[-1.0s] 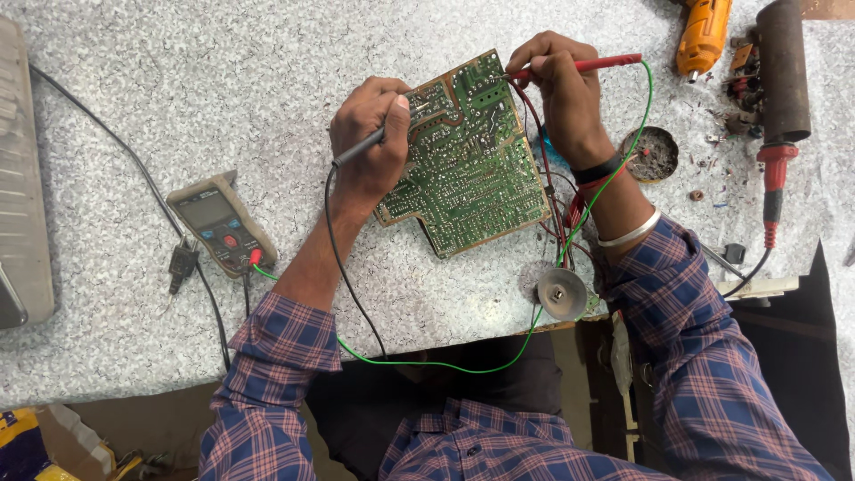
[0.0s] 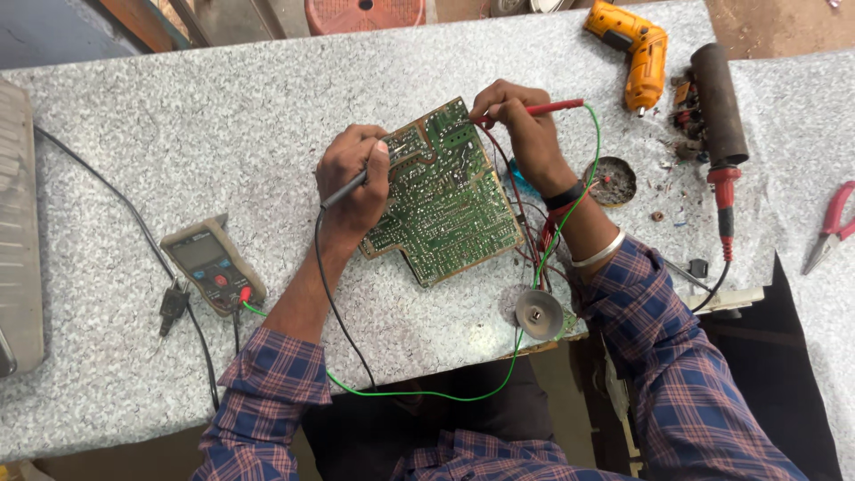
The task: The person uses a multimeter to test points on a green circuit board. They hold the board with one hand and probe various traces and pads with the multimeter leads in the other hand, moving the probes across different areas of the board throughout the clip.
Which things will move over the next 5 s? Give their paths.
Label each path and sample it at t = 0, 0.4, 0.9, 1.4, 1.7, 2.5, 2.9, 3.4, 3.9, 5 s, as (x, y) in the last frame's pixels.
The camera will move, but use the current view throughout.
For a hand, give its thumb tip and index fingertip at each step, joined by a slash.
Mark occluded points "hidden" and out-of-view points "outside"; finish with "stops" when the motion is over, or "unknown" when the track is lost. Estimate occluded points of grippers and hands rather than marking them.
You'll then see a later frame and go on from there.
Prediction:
red multimeter probe with green lead: (530, 111) (527, 112) (528, 114) (516, 121) (515, 123) (509, 132) (511, 131) (506, 123) (503, 122) (496, 128)
left hand: (382, 143)/(384, 160) (382, 143)/(382, 163) (380, 145)/(381, 162) (378, 145)/(378, 160) (376, 147)/(382, 149) (378, 150)/(383, 153) (376, 150)/(384, 152) (376, 144)/(384, 148) (377, 143)/(384, 143) (372, 144)/(378, 152)
right hand: (497, 108)/(477, 120) (498, 108)/(476, 120) (497, 113)/(476, 127) (489, 127)/(476, 134) (485, 131)/(473, 135) (474, 140)/(467, 120) (475, 139)/(471, 118) (472, 129)/(469, 120) (469, 126)/(464, 118) (461, 136)/(465, 127)

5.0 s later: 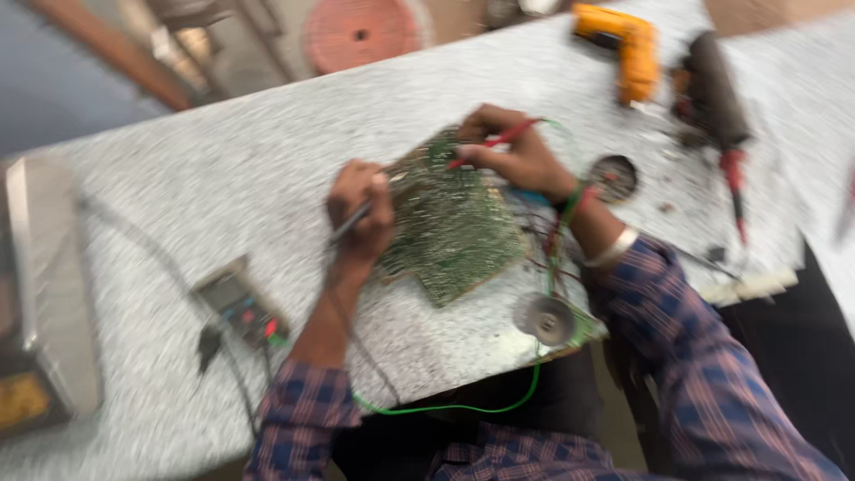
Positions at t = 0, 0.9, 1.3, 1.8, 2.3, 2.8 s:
green circuit board: (450, 220) (433, 233) (454, 239) (458, 232) (447, 226) (448, 225)
red multimeter probe with green lead: (493, 142) (478, 151) (485, 151) (496, 141) (519, 121) (520, 124)
dark grey multimeter probe with black lead: (359, 214) (334, 218) (357, 231) (359, 220) (345, 202) (346, 202)
left hand: (375, 172)/(382, 178) (362, 187)/(363, 186) (383, 190)/(385, 199) (384, 183)/(389, 180) (373, 176)/(391, 185) (371, 174)/(391, 188)
right hand: (460, 153)/(463, 144) (449, 166)/(447, 153) (455, 165)/(457, 159) (462, 148)/(462, 148) (489, 123)/(478, 112) (486, 123)/(478, 117)

